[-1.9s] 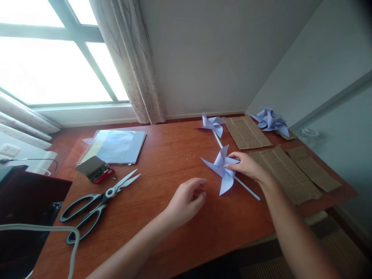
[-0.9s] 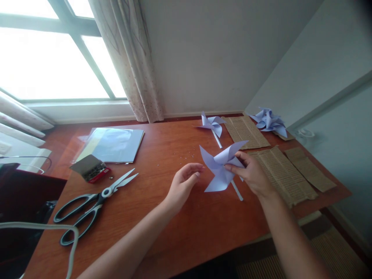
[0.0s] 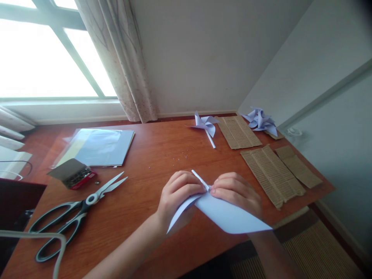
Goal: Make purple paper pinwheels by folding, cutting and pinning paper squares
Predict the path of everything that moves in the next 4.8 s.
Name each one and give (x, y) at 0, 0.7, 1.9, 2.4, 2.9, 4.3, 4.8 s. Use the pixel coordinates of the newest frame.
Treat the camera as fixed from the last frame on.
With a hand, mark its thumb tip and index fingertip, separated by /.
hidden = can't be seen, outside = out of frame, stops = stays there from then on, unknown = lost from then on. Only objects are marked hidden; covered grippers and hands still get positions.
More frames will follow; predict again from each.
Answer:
purple paper pinwheel: (210, 205) (224, 200) (213, 179) (209, 177) (213, 175) hidden (288, 130)
rolled paper stick: (201, 180) (207, 189) (150, 162) (108, 174) (100, 178) stops
left hand: (203, 201)/(209, 196) (184, 173)/(192, 169) (153, 164)/(155, 162) (112, 173)/(113, 172) (120, 170)/(120, 168) (175, 184)/(180, 184) (179, 180)/(184, 180)
right hand: (216, 200)/(208, 196) (224, 198)/(227, 197) (216, 177)/(216, 173) (214, 176)/(213, 173) (218, 174)/(217, 169) unknown

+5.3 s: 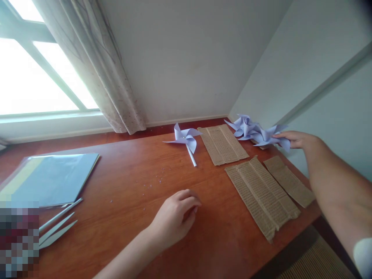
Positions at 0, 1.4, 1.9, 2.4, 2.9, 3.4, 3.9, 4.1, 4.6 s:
purple paper pinwheel: (269, 137) (271, 138) (276, 137) (281, 136) (276, 134) (276, 132) (274, 135) stops
cardboard piece with purple pinwheels attached: (245, 129) (245, 129) (251, 128) (256, 125) (266, 113) (265, 114) (268, 112) (273, 112) (265, 117)

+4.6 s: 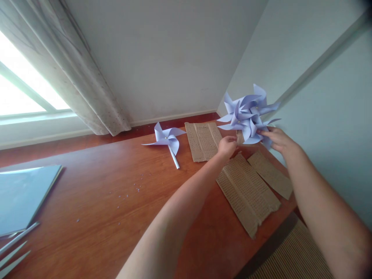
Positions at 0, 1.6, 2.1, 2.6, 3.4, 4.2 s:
purple paper pinwheel: (256, 132) hidden (246, 132) (249, 133) (256, 133) (267, 133)
cardboard piece with purple pinwheels attached: (247, 112) (233, 124) (233, 124) (234, 122) (232, 121) (234, 125)
left hand: (241, 138)/(239, 137) (224, 160)/(217, 154) (222, 160)/(217, 156) (245, 140)/(240, 136) (247, 150)/(245, 144) (232, 140)/(239, 134)

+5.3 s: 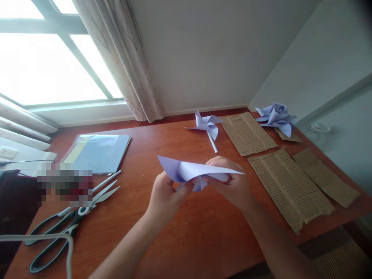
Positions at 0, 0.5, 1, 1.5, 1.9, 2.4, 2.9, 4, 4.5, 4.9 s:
purple paper pinwheel: (198, 172) (197, 174) (196, 173) (196, 168) (195, 169) (197, 165) (194, 168) (187, 164) (186, 160) (184, 158)
left hand: (194, 178)/(191, 181) (194, 182)/(191, 185) (196, 182)/(190, 177) (187, 181)/(177, 179) (193, 184)/(194, 178) (193, 181)/(196, 181) (193, 180)/(195, 180) (187, 178)/(188, 180) (186, 176)/(187, 176) (184, 173)/(186, 173)
right hand: (203, 177)/(206, 172) (203, 179)/(205, 177) (202, 178)/(204, 177) (203, 172)/(204, 172) (202, 174)/(203, 174) (199, 178)/(201, 176) (205, 186)/(200, 172) (192, 163)/(186, 158) (193, 163)/(187, 160) (192, 166)/(184, 165)

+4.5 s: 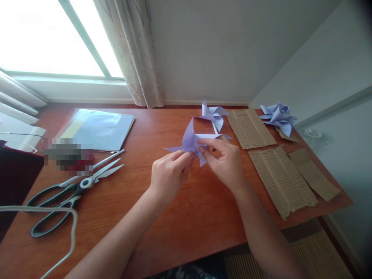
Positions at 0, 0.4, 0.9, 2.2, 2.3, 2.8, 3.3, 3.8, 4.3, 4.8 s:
purple paper pinwheel: (194, 143) (192, 142) (192, 142) (194, 142) (193, 140) (194, 144) (193, 146) (192, 149) (194, 152) (200, 149)
left hand: (192, 159)/(192, 160) (191, 157)/(191, 157) (191, 157)/(192, 158) (192, 155)/(190, 154) (192, 154)/(189, 153) (191, 154)/(190, 153) (191, 154)/(189, 155) (189, 155)/(187, 155) (186, 157)/(177, 160) (191, 157)/(181, 171)
right hand: (201, 147)/(196, 144) (200, 150)/(193, 147) (199, 150)/(194, 147) (218, 148)/(213, 140) (230, 141)/(223, 139) (203, 153)/(196, 149) (198, 164)/(192, 156) (197, 168)/(194, 157) (198, 160)/(197, 156) (203, 154)/(203, 151)

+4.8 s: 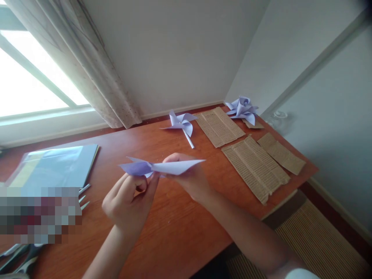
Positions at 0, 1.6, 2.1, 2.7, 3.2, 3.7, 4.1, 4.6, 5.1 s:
purple paper pinwheel: (160, 167) (293, 132) (299, 134) (291, 134) (281, 140) (272, 142) (266, 143) (263, 135) (261, 133)
cardboard piece with purple pinwheels attached: (243, 111) hidden hidden (261, 95) (270, 85) (283, 92) (271, 125) (258, 96) (249, 104)
right hand: (156, 174)/(163, 169) (293, 131)/(293, 133) (300, 131)/(296, 134) (296, 133)/(291, 133) (282, 139)/(284, 137) unknown

